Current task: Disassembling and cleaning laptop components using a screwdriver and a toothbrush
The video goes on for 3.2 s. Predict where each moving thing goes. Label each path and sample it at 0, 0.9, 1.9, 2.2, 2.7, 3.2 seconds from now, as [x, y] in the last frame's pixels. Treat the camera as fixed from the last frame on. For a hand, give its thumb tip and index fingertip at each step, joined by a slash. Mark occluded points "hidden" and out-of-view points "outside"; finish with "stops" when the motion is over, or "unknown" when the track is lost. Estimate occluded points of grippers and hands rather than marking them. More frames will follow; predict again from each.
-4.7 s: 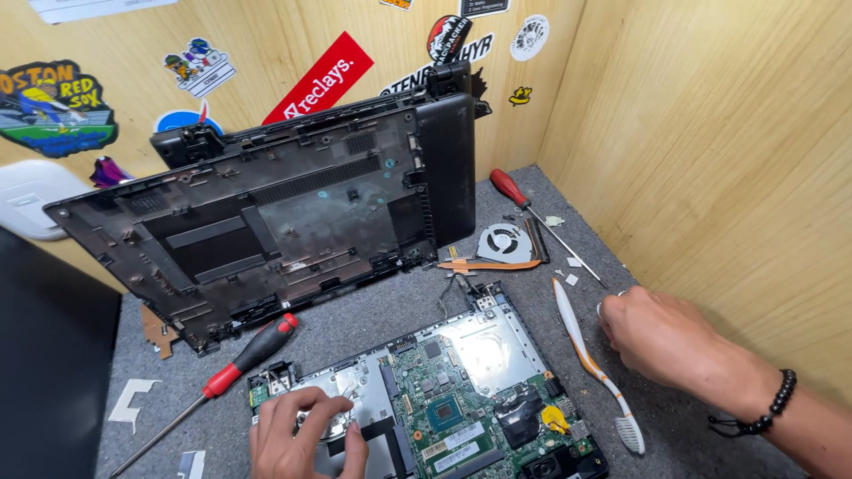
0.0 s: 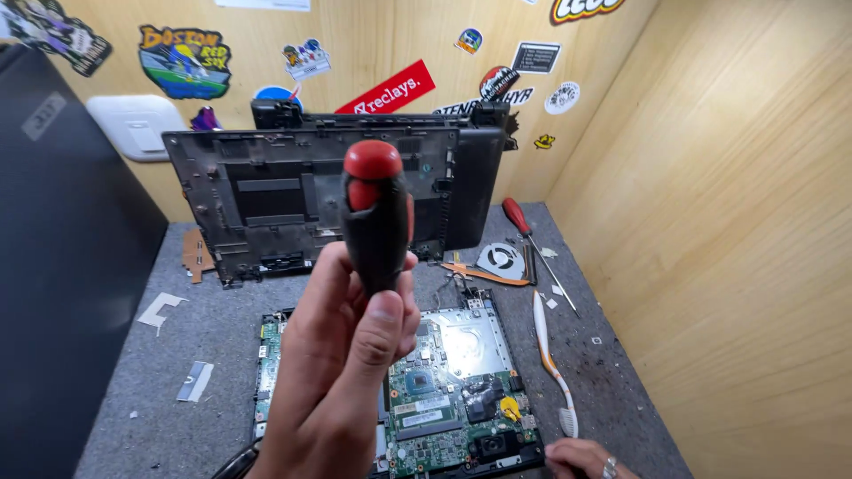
large screwdriver with red and black handle: [378, 246] [336, 232] [601, 380] [599, 386] [599, 390] [627, 395]
left hand: [390, 295]/[417, 267] [350, 282]/[384, 258] [593, 403]/[612, 386] [589, 409]/[608, 393] [599, 415]/[611, 399] [624, 417]/[642, 381]
right hand: [556, 465]/[551, 446] [532, 443]/[530, 432] [548, 435]/[540, 445] [547, 441]/[551, 461] [549, 451]/[549, 441] [575, 424]/[563, 405]

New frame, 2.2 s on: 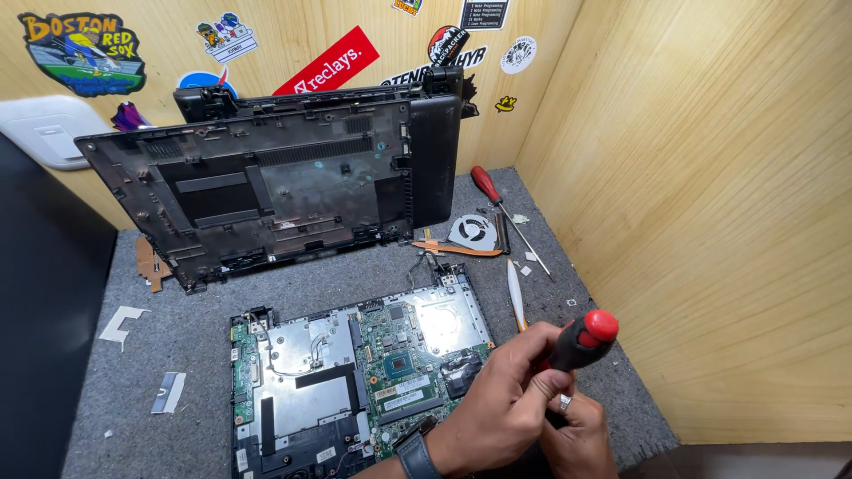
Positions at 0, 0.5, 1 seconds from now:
large screwdriver with red and black handle: [566, 355] [566, 359] [592, 362]
left hand: [557, 378]/[574, 361] [567, 384]/[578, 366] [589, 383]/[606, 346]
right hand: [528, 405]/[532, 423] [531, 413]/[531, 404] [557, 383]/[545, 367]

